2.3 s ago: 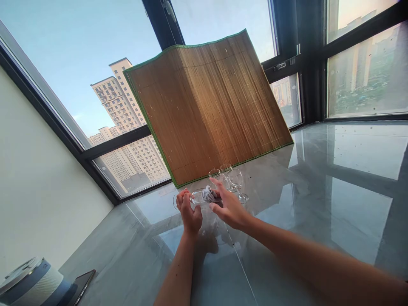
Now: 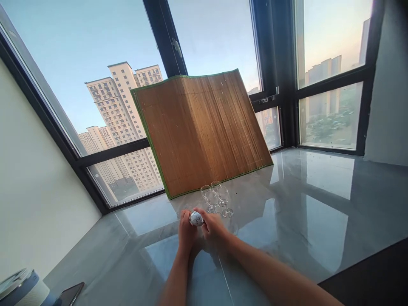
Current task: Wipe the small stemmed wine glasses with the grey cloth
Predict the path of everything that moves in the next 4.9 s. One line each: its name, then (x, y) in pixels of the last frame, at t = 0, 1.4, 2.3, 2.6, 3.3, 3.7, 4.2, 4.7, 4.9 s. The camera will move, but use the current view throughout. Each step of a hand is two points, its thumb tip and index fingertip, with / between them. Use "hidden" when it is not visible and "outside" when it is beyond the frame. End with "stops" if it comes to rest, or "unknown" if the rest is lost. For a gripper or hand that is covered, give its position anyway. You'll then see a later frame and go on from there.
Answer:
grey cloth: (197, 219) (204, 218) (206, 216) (206, 216) (209, 207) (207, 217) (224, 200) (224, 223) (229, 235)
small stemmed wine glass: (193, 218) (199, 227) (193, 224) (194, 224) (181, 226) (195, 227) (216, 229) (218, 232) (219, 227)
left hand: (193, 219)/(194, 220) (193, 224)/(196, 218) (193, 220)/(197, 217) (193, 219)/(196, 219) (188, 214)/(188, 211) (203, 217)/(204, 215) (223, 227)/(222, 232) (218, 231)/(216, 229) (197, 220)/(199, 219)
right hand: (205, 226)/(194, 211) (212, 222)/(202, 208) (214, 217)/(204, 206) (215, 216)/(205, 205) (216, 210)/(210, 196) (212, 214)/(206, 197) (232, 199)/(233, 181) (226, 212)/(221, 183) (226, 221)/(210, 187)

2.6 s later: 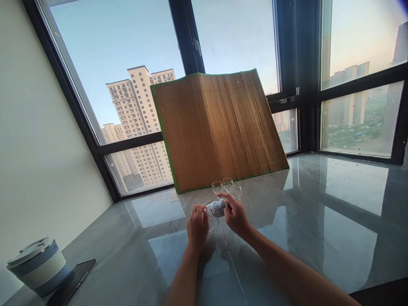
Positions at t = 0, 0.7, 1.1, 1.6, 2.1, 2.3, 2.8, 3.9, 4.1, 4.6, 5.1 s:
grey cloth: (218, 208) (221, 200) (219, 209) (239, 192) (238, 214) (244, 226) (262, 260) (256, 186) (255, 188) (249, 190) (247, 191)
small stemmed wine glass: (210, 209) (199, 206) (213, 209) (232, 216) (235, 219) (237, 213) (237, 213) (237, 213) (237, 213) (241, 216) (244, 213)
left hand: (203, 211)/(206, 211) (200, 204)/(199, 202) (214, 209)/(215, 208) (234, 222)/(233, 228) (228, 226)/(227, 224) (207, 212)/(210, 212) (201, 211)/(204, 215) (206, 212)/(208, 216) (218, 217)/(218, 217) (238, 238)/(234, 218) (237, 234)/(233, 215)
right hand: (227, 209)/(217, 197) (228, 203)/(223, 189) (225, 206)/(219, 189) (248, 192)/(250, 173) (242, 203)/(238, 174) (243, 211)/(225, 177) (253, 244)/(216, 240) (268, 187)/(272, 180) (259, 191)/(265, 180) (253, 194)/(254, 184) (252, 194)/(253, 185)

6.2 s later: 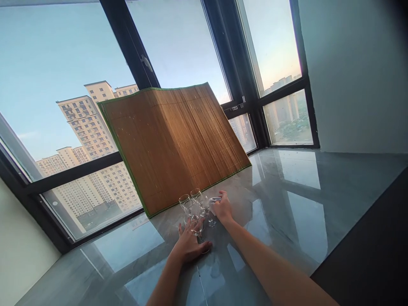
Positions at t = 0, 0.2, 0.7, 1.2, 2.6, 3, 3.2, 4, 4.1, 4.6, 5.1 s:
grey cloth: (215, 201) (215, 201) (215, 202) (215, 205) (226, 209) stops
small stemmed wine glass: (198, 222) (197, 222) (192, 223) (182, 224) (132, 251) (134, 249) (133, 249) (123, 254) (122, 256) (121, 258) hidden
small stemmed wine glass: (187, 207) (187, 207) (185, 209) (178, 212) (137, 238) (139, 236) (138, 236) (137, 234) (138, 236) (138, 235) hidden
small stemmed wine glass: (197, 201) (197, 201) (197, 201) (197, 201) hidden (196, 202) (196, 202) (180, 211) (177, 211) (177, 215) (173, 218)
small stemmed wine glass: (207, 212) (207, 212) (207, 212) (207, 212) hidden (203, 213) (203, 213) (186, 223) (183, 225) (176, 233) (174, 230)
left hand: (211, 244)/(204, 217) (211, 241)/(204, 217) (205, 232)/(204, 221) (199, 238)/(194, 224) (155, 261)/(156, 245) stops

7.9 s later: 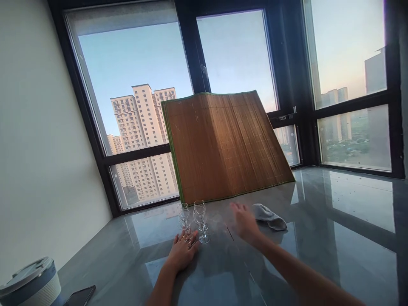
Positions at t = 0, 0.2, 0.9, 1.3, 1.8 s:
grey cloth: (270, 218) (272, 216) (253, 211) (251, 212) (247, 211)
small stemmed wine glass: (186, 228) (185, 227) (178, 242) (178, 247) (182, 282)
small stemmed wine glass: (185, 216) (185, 216) (187, 221) (187, 221) (191, 225)
left hand: (197, 243)/(197, 231) (197, 242)/(197, 230) (188, 246)/(193, 235) (187, 250)/(191, 237) (197, 279)/(195, 278)
right hand: (231, 220)/(230, 203) (257, 210)/(261, 196) (261, 215)/(255, 196) (256, 217)/(252, 200) (248, 214)/(245, 200)

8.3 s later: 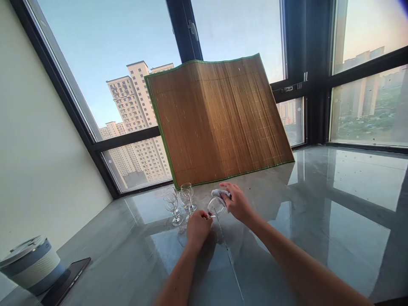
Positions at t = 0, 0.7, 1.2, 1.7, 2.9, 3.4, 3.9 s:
grey cloth: (221, 195) (219, 213) (224, 206) stops
left hand: (210, 218)/(209, 222) (208, 222)/(209, 224) (198, 227)/(194, 217) (76, 279)/(59, 289) (70, 285)/(55, 290) unknown
right hand: (224, 193)/(219, 186) (215, 219)/(210, 195) (220, 208)/(217, 193) stops

